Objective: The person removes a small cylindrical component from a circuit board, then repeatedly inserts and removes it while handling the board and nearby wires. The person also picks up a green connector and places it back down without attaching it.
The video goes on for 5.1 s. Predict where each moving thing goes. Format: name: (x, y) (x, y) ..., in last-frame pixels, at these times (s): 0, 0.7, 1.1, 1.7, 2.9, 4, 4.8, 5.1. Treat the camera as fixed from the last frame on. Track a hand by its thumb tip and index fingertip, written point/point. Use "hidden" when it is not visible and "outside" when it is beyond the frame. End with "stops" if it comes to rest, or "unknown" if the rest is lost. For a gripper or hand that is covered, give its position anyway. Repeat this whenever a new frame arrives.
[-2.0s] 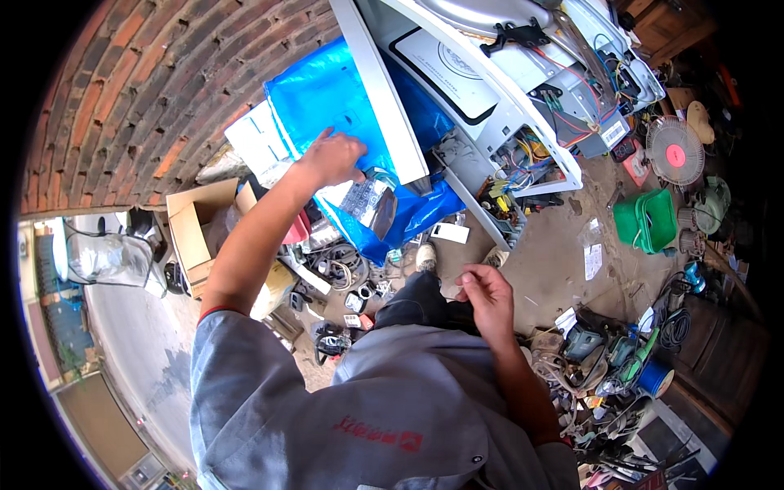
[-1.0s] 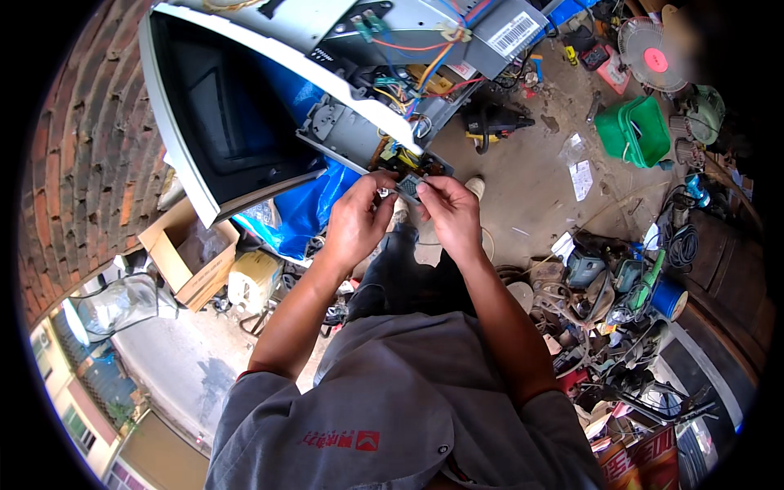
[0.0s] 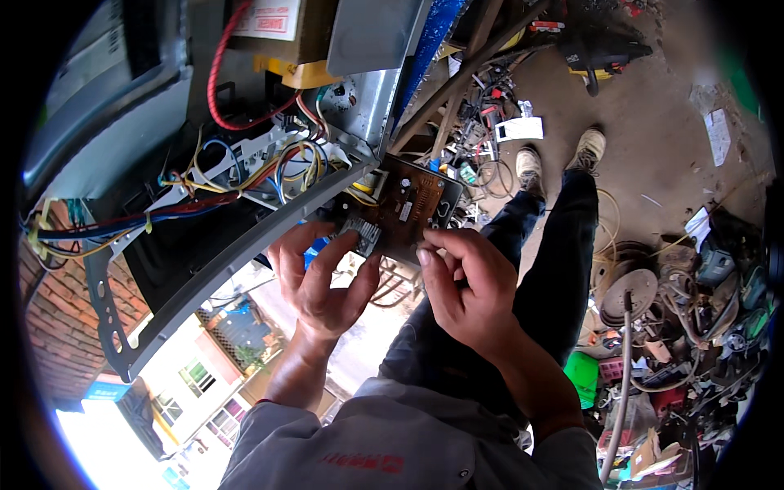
grey microwave control panel with circuit board: (374, 196) (358, 199) (357, 200) (358, 195) (358, 195) (354, 200) (349, 204) (350, 205)
green-silver ribbon cable connector: (363, 235) (340, 250) (342, 250) (345, 244) (343, 244) (340, 249) stops
left hand: (366, 256)/(351, 238) (344, 274)/(342, 259) (344, 273)/(344, 257) (347, 269)/(346, 252) (348, 267)/(348, 247) (349, 270)/(341, 249) stops
right hand: (423, 255)/(429, 228) (386, 272)/(432, 183) (390, 261)/(424, 183) (390, 257)/(429, 183) (387, 255)/(425, 183) (390, 257)/(425, 185) (387, 262)/(419, 186) (386, 261)/(417, 187)

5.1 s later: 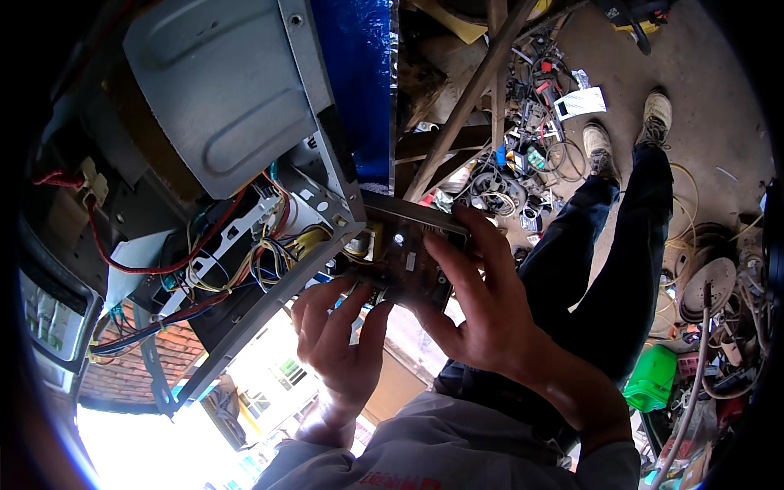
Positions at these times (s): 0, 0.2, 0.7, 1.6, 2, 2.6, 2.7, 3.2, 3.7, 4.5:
green-silver ribbon cable connector: (372, 294) (369, 293) (369, 292) (370, 292) (371, 291) (368, 291) (366, 292) (362, 288) (361, 284) (361, 277)
left hand: (380, 305)/(364, 290) (379, 304)/(358, 292) (373, 308)/(356, 293) (376, 303)/(357, 293) (378, 304)/(358, 292) (357, 296)/(347, 284) (359, 295)/(347, 282) (341, 291)/(330, 272) (344, 294)/(354, 266) (364, 283)/(367, 262)
right hand: (415, 301)/(428, 229) (413, 301)/(426, 232) (413, 301)/(425, 231) (413, 299)/(426, 230) (415, 298)/(427, 229) (416, 300)/(427, 224) (414, 302)/(426, 225) (419, 303)/(426, 231) (418, 294)/(418, 231) (407, 283)/(385, 270)

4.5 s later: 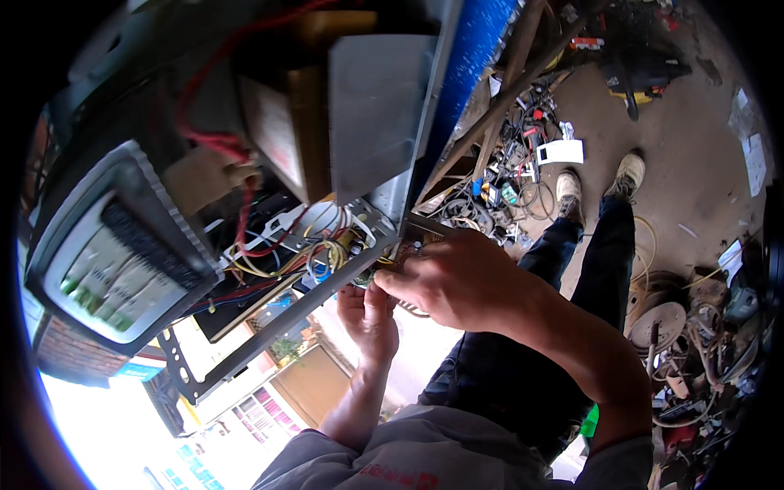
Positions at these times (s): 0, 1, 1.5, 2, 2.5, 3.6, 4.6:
grey microwave control panel with circuit board: (390, 251) (408, 196) (395, 192) (391, 212) (422, 243) (401, 285) (394, 289)
left hand: (364, 284)/(365, 266) (446, 254)/(427, 237) (440, 257)/(426, 243) (441, 250)/(428, 232) (429, 282)/(412, 255) (357, 311)/(379, 285) (352, 325)/(371, 292)
right hand: (409, 288)/(393, 275) (442, 259)/(415, 249) (463, 251)/(434, 240) (447, 255)/(420, 245) (498, 255)/(497, 232) (439, 317)/(448, 255) (437, 328)/(445, 257)

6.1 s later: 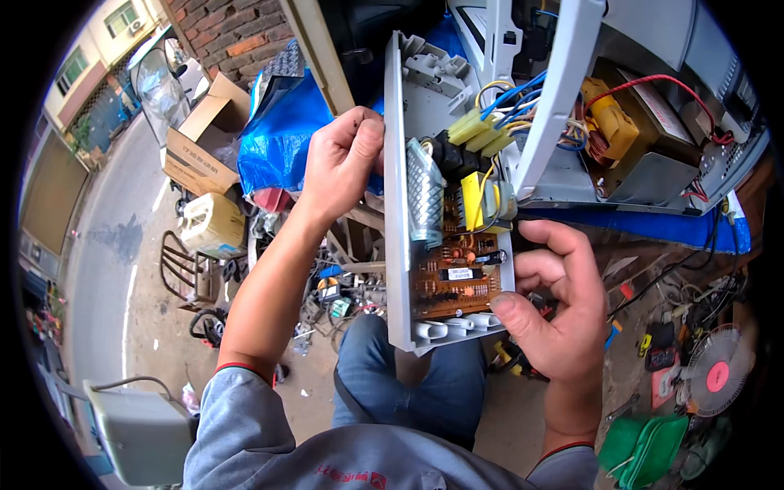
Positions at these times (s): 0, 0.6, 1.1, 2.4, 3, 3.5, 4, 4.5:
grey microwave control panel with circuit board: (447, 202) (468, 161) (449, 194) (448, 187) (449, 182) (447, 186) (447, 194) (445, 184)
green-silver ribbon cable connector: (424, 190) (424, 190) (467, 165) (459, 170) (462, 166) (458, 166) (457, 166) (465, 159)
left hand: (379, 118)/(386, 138) (402, 116)/(404, 127) (403, 302)/(440, 171) (401, 198)/(450, 171) (417, 207)/(447, 168) (410, 202)/(448, 172) stops
right hand: (483, 302)/(520, 229) (456, 279)/(467, 173) (448, 256)/(454, 176) (444, 234)/(447, 178) (449, 225)/(444, 161) (448, 231)/(444, 160) (454, 224)/(455, 179) (457, 205)/(464, 195)

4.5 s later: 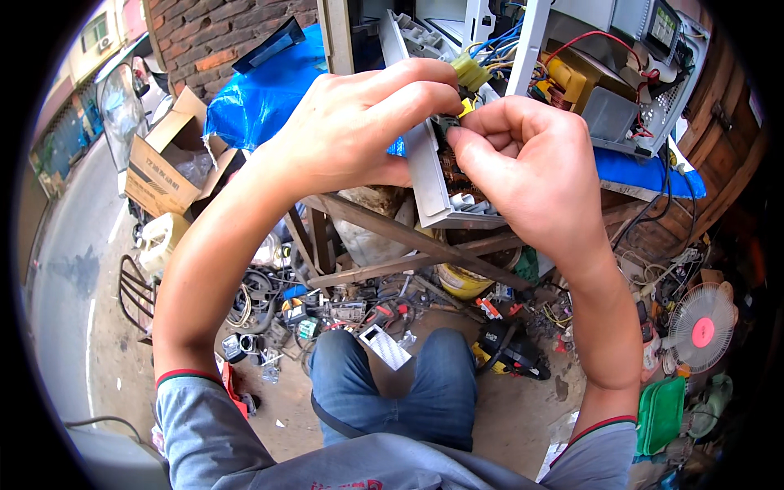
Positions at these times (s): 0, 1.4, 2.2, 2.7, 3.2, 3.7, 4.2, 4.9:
green-silver ribbon cable connector: (446, 125) (444, 121) (440, 126) (434, 129) (440, 128) (437, 132) stops
left hand: (403, 155)/(449, 105) (406, 148)/(443, 104) (401, 150)/(451, 106) (416, 149)/(444, 107) (416, 149)/(445, 111) (414, 148)/(440, 107) (413, 148)/(428, 102) (411, 145)/(435, 106)
right hand: (456, 137)/(458, 134) (447, 128)/(452, 135) (469, 120)/(460, 110) (453, 138)/(437, 104) (453, 148)/(441, 119) (467, 148)/(460, 128) (459, 145)/(452, 132) (452, 145)/(448, 133)

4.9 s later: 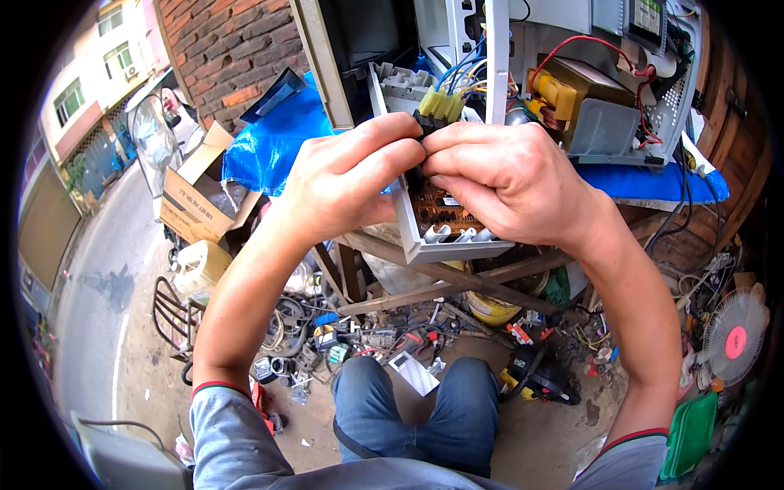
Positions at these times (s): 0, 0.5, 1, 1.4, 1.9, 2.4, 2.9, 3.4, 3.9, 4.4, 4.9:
grey microwave control panel with circuit board: (431, 169) (432, 167) (437, 163) (437, 164) (433, 160) (435, 157) (428, 170) (385, 178) (324, 120) (297, 101) (303, 77)
green-silver ribbon cable connector: (416, 174) (416, 177) (416, 148) (412, 143) (407, 145) (398, 143) (398, 143) (398, 143) hidden hidden hidden
left hand: (407, 183)/(419, 145) (407, 184)/(424, 146) (416, 192)/(412, 118) (418, 193)/(384, 139) (414, 190)/(384, 144) (383, 233)/(367, 171) (348, 150)/(438, 165) (330, 130)/(384, 197) (312, 63)/(388, 117) (315, 28)/(341, 99) (276, 10)/(325, 46)
right hand: (440, 181)/(436, 170) (446, 188)/(438, 174) (449, 172)/(437, 152) (446, 175)/(433, 158) (446, 172)/(433, 158) (528, 243)/(510, 229) (487, 246)/(465, 235) (421, 227)/(426, 269) (383, 237)/(384, 255) (393, 218)/(383, 215) (390, 198)/(383, 203)

